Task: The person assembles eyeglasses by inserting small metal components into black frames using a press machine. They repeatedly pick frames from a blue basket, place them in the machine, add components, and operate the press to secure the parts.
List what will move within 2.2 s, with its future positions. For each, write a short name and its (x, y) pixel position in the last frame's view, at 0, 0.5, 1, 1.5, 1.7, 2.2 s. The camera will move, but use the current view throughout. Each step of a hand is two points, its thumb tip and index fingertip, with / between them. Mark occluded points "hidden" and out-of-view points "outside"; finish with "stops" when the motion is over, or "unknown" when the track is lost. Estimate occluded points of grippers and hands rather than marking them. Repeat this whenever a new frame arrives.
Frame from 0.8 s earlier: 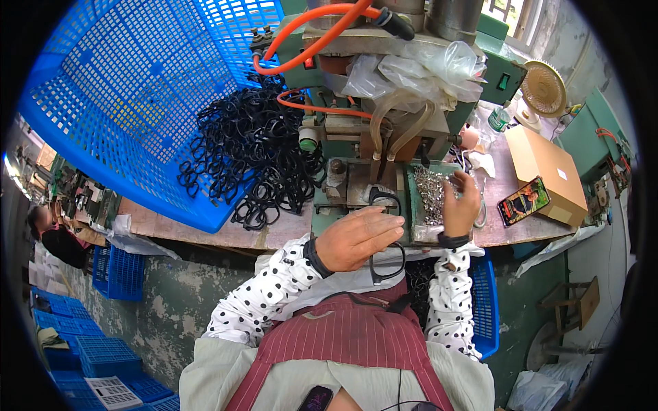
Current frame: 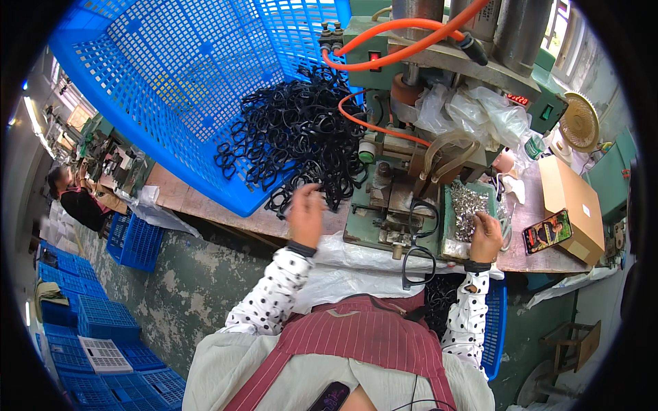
black eyeglass frame: (419, 244) (419, 244) (419, 244) (395, 235) hidden hidden
black eyeglass frame: hidden (302, 207) (345, 188) (351, 162) (353, 149) (419, 244)
small metal component: hidden hidden (429, 204) (414, 197) (412, 197) hidden
left hand: (321, 198)/(314, 185) (291, 185)/(288, 181) (346, 191)/(348, 179) (394, 235)/(410, 222) (366, 155)/(372, 137) (409, 250)/(434, 241)
right hand: (478, 217)/(480, 214) (479, 218)/(480, 214) (430, 208)/(443, 191) (416, 196)/(440, 176) (419, 193)/(442, 172) (484, 200)/(493, 192)

